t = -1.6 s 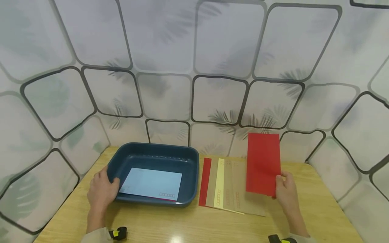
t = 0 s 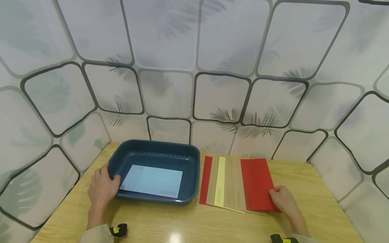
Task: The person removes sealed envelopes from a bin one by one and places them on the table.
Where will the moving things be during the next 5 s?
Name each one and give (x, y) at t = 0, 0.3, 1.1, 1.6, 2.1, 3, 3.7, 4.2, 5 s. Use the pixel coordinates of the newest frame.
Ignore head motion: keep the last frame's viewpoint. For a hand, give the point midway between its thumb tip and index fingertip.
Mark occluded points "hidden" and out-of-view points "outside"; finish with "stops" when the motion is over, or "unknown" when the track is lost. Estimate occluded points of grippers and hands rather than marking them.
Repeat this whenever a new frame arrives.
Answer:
right hand: (272, 191) (271, 194) (269, 198) (269, 200) (270, 200) (268, 192) (268, 191) (265, 190) (255, 184)

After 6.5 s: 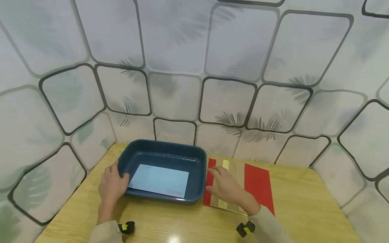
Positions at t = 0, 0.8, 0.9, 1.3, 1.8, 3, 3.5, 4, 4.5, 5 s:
right hand: (207, 178) (183, 182) (182, 182) (179, 181) (174, 181) (173, 181) (172, 181) (172, 181) (173, 180) (172, 169)

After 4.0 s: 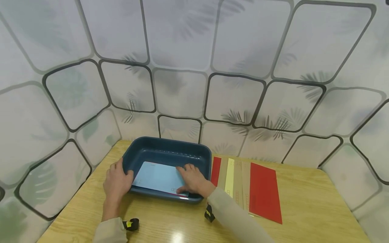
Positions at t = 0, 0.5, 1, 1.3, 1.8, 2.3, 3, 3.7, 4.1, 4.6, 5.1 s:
light blue envelope: (163, 178) (164, 178) (163, 179) (161, 179) (162, 178) (170, 170) (187, 160) (211, 164) (227, 163) (247, 170) (274, 173)
right hand: (177, 180) (177, 178) (177, 168) (171, 170) (171, 169) (182, 160) (206, 162) (224, 169) (239, 170) (259, 177) (280, 182)

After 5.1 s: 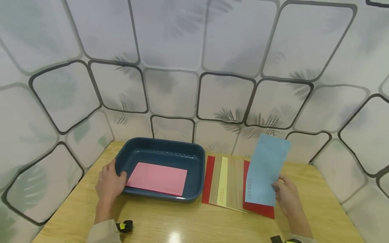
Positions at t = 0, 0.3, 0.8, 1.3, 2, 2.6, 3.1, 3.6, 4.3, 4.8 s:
light blue envelope: (266, 169) (265, 173) (270, 182) (271, 190) stops
right hand: (271, 178) (275, 181) (283, 187) (286, 192) (286, 191) (287, 190) (288, 189) (287, 189) stops

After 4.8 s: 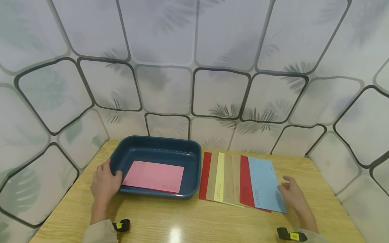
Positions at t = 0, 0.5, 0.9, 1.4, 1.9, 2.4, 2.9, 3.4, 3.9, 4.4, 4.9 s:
right hand: (282, 181) (281, 179) (282, 179) (279, 178) (271, 173) (257, 169) (241, 166) (223, 167) (208, 168) (195, 171) (180, 177)

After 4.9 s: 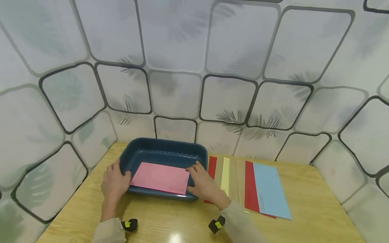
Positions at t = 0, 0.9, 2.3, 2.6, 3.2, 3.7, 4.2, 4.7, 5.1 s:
pink envelope: (161, 178) (161, 178) (162, 177) (161, 177) (158, 177) (155, 178) (158, 175) (175, 156) (193, 148)
right hand: (187, 179) (171, 184) (175, 180) (175, 180) (173, 170) (168, 170) (170, 169) (191, 158) (206, 156)

